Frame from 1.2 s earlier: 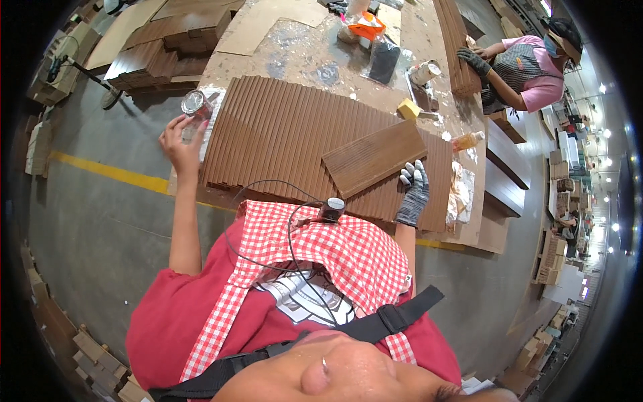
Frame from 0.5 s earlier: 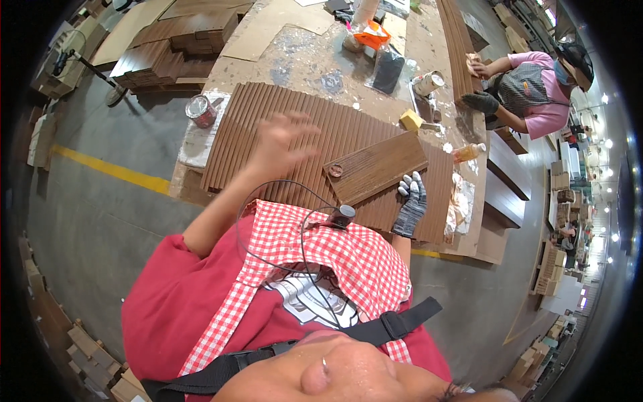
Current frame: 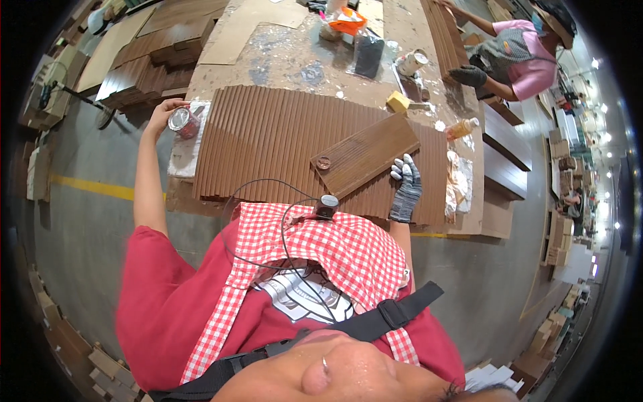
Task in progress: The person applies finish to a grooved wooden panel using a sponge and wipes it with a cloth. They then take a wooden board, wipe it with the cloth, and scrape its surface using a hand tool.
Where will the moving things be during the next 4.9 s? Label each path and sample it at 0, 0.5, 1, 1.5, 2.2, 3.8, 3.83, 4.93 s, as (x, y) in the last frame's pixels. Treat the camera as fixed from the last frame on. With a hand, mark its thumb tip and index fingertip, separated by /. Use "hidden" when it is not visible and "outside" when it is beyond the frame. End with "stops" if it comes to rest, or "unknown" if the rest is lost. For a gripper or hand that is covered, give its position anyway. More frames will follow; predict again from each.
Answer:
flat brown wooden board: (366, 155) (366, 155) (366, 155) (366, 155) (366, 155) (342, 141) (342, 143) (335, 134)
small round cap of brown filler: (323, 162) (323, 162) (323, 162) (323, 162) (323, 162) (287, 151) stops
small flat scraper blade: hidden hidden hidden hidden (223, 104) (354, 140) (354, 141) (385, 122)
left hand: (183, 109)/(187, 106) (193, 111)/(195, 101) (180, 118)/(182, 116) (161, 113)/(164, 112) (210, 114)/(208, 104) (290, 160)/(281, 150) stops
right hand: (407, 168)/(407, 158) (410, 168)/(410, 159) (406, 167)/(405, 158) (399, 165)/(399, 154) (397, 162)/(395, 151) (365, 153)/(360, 142) (364, 153)/(359, 143) (393, 131)/(392, 127)

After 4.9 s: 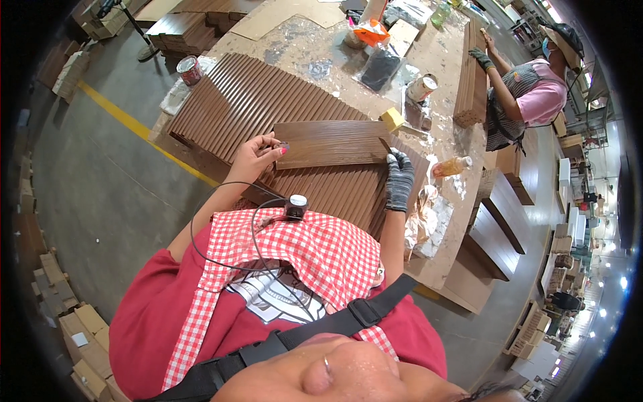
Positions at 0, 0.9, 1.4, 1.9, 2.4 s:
small round cap of brown filler: (280, 147) (271, 138) (270, 136) (271, 137) (286, 137)
left hand: (279, 150)/(277, 144) (273, 145)/(270, 133) (263, 138)/(266, 134) (265, 141)/(268, 134) (280, 140)/(284, 133)
right hand: (390, 157)/(390, 153) (393, 160)/(395, 155) (393, 159)/(395, 154) (393, 159)/(395, 154) (404, 162)/(404, 157)

